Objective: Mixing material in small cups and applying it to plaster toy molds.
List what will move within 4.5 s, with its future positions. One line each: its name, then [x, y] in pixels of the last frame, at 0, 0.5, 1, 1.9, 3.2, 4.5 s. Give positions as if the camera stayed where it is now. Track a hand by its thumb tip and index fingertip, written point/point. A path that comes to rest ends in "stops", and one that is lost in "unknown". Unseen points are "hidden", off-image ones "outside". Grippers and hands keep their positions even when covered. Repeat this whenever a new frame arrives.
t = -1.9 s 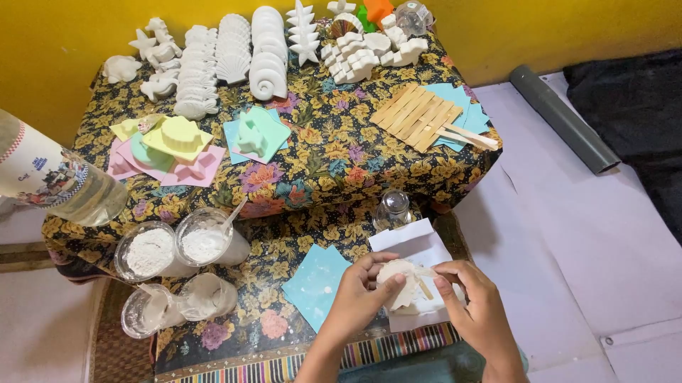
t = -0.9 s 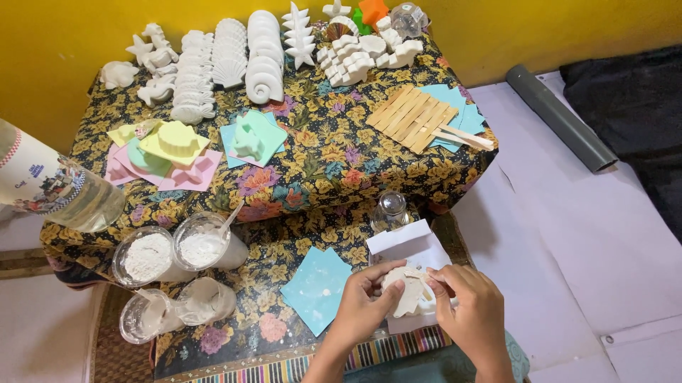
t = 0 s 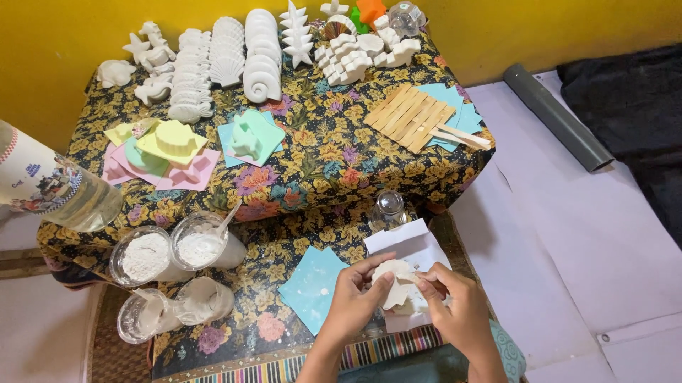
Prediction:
white plaster scallop shell: [394, 283] [403, 287] [401, 289] [401, 256] [411, 277] [380, 298]
wooden scraping stick: [412, 278] [418, 281] [420, 266] [437, 301] [439, 296] [412, 317]
left hand: [391, 277]/[395, 256] [400, 283]/[404, 260] [399, 285]/[403, 262] [393, 264]/[406, 257] [383, 260]/[405, 260] [357, 280]/[379, 279]
right hand: [420, 286]/[425, 290] [427, 286]/[432, 289] [427, 271]/[431, 276] [435, 304]/[426, 274] [409, 299]/[418, 257] [385, 319]/[383, 271]

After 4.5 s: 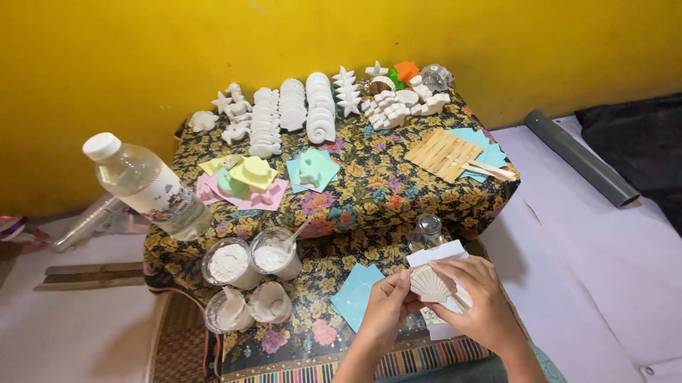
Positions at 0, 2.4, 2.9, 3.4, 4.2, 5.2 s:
white plaster scallop shell: [430, 284] [286, 120] [286, 116] [287, 124] stops
wooden scraping stick: [458, 302] hidden hidden [420, 302] stops
plaster-stained blue paper sheets: [357, 295] [357, 295] [357, 295] [357, 295] [346, 291] [386, 225]
right hand: [433, 308]/[432, 264] [281, 127]/[274, 107] [279, 125]/[273, 95] [345, 187]/[344, 164] [349, 293]/[351, 259] [436, 205]/[452, 178]

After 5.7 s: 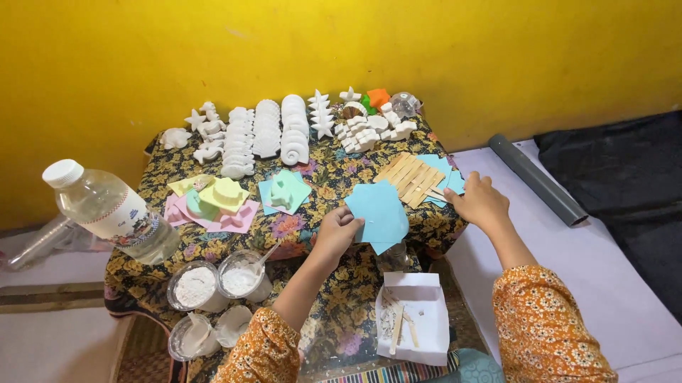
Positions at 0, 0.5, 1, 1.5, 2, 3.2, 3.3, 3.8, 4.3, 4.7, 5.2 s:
plaster-stained blue paper sheets: [377, 214] [374, 196] [426, 185] [422, 194] stops
woven bamboo mat with wooden sticks: [410, 179] [421, 157] [431, 158] [431, 170] stops
plastic cup with plaster residue: [233, 326] [233, 326] [233, 326] [233, 326] [233, 326] [232, 335] [235, 335] [272, 331] [271, 331] [263, 339] [262, 343]
left hand: [362, 217]/[364, 220] [361, 201]/[353, 195] [416, 180]/[402, 168] [369, 253]/[368, 237] [282, 373]/[282, 355] outside/[222, 377] outside/[220, 373] [284, 356]/[250, 320] [273, 350]/[261, 327] [267, 349]/[258, 325] [261, 358]/[251, 326]
right hand: [450, 189]/[470, 191] [459, 178]/[464, 185] [457, 184]/[463, 191] [423, 235]/[426, 223] [321, 374]/[326, 369] [220, 370]/[235, 313] [222, 366]/[233, 321] [260, 347]/[272, 334] [278, 350]/[272, 324] [277, 351]/[269, 322] [276, 352]/[271, 328]

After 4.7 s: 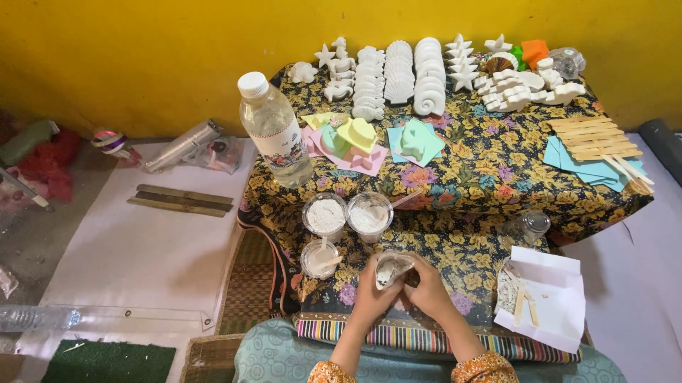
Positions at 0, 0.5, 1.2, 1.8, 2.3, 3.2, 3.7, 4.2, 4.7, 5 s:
plastic cup with plaster residue: [391, 270] [390, 274] [387, 277] [356, 270] hidden hidden hidden [363, 258] stops
small plaster-coated spoon: [323, 246] [323, 246] [323, 246] [323, 246] [323, 246] [327, 256] [330, 262] [317, 248] [312, 250] [308, 247]
left hand: [403, 281]/[398, 257] [395, 286]/[390, 256] [398, 287]/[386, 255] [379, 271]/[369, 253] [378, 279]/[361, 253] [338, 318]/[336, 304] [315, 260]/[331, 248] [303, 245]/[311, 235] [303, 249]/[309, 242] [297, 246]/[302, 238]
right hand: [402, 285]/[398, 257] [399, 285]/[397, 263] [400, 287]/[389, 262] [340, 271]/[342, 248] [324, 263]/[318, 255] [336, 261]/[329, 257] [341, 269]/[332, 261] [341, 263]/[333, 255] [320, 266]/[315, 261] [327, 262]/[317, 253]

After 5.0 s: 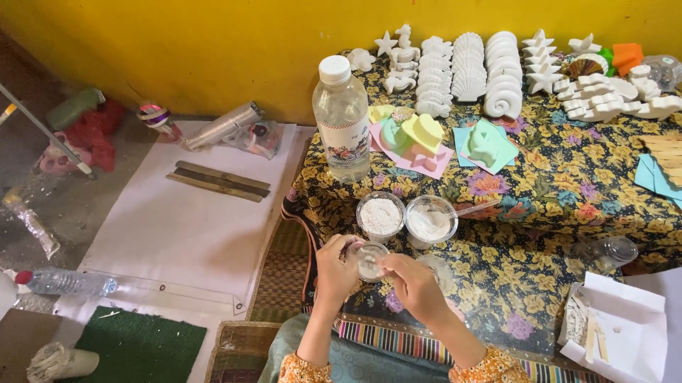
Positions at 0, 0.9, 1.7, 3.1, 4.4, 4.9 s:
wooden stirring stick: [376, 263] [369, 257] [371, 250] [371, 249] [375, 261] [379, 255]
small plaster-coated spoon: [356, 249] [357, 249] [358, 247] [360, 245] [364, 274] [350, 254]
left hand: [354, 250]/[361, 242] [355, 250]/[362, 243] [358, 236]/[365, 245] [364, 237]/[370, 243] [362, 290]/[367, 284] [355, 250]/[355, 243]
right hand: [387, 272]/[380, 262] [381, 272]/[374, 268] [381, 255]/[378, 259] [381, 255]/[375, 262] [379, 262]/[376, 256] [394, 259]/[384, 254]

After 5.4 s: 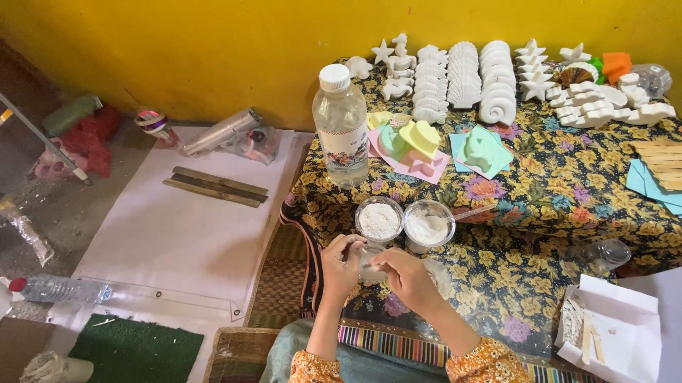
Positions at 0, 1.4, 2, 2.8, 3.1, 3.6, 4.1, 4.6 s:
wooden stirring stick: [371, 262] [394, 264] [390, 269] stops
clear plastic spoon: [461, 215] [461, 215] [443, 220] [447, 230] [449, 229] [448, 228] [451, 224] [451, 223]
left hand: [359, 246]/[363, 243] [369, 250]/[359, 235] [447, 313]/[412, 285] [450, 286]/[408, 246] [431, 280]/[410, 245] [431, 285]/[410, 246] [454, 287]/[434, 262] [457, 283]/[433, 254]
right hand: [386, 269]/[375, 264] [399, 269]/[407, 232] [452, 219]/[444, 216] [458, 227]/[450, 230] [469, 225]/[457, 231] [466, 223]/[454, 229] [482, 216]/[467, 221] [484, 215]/[469, 221]

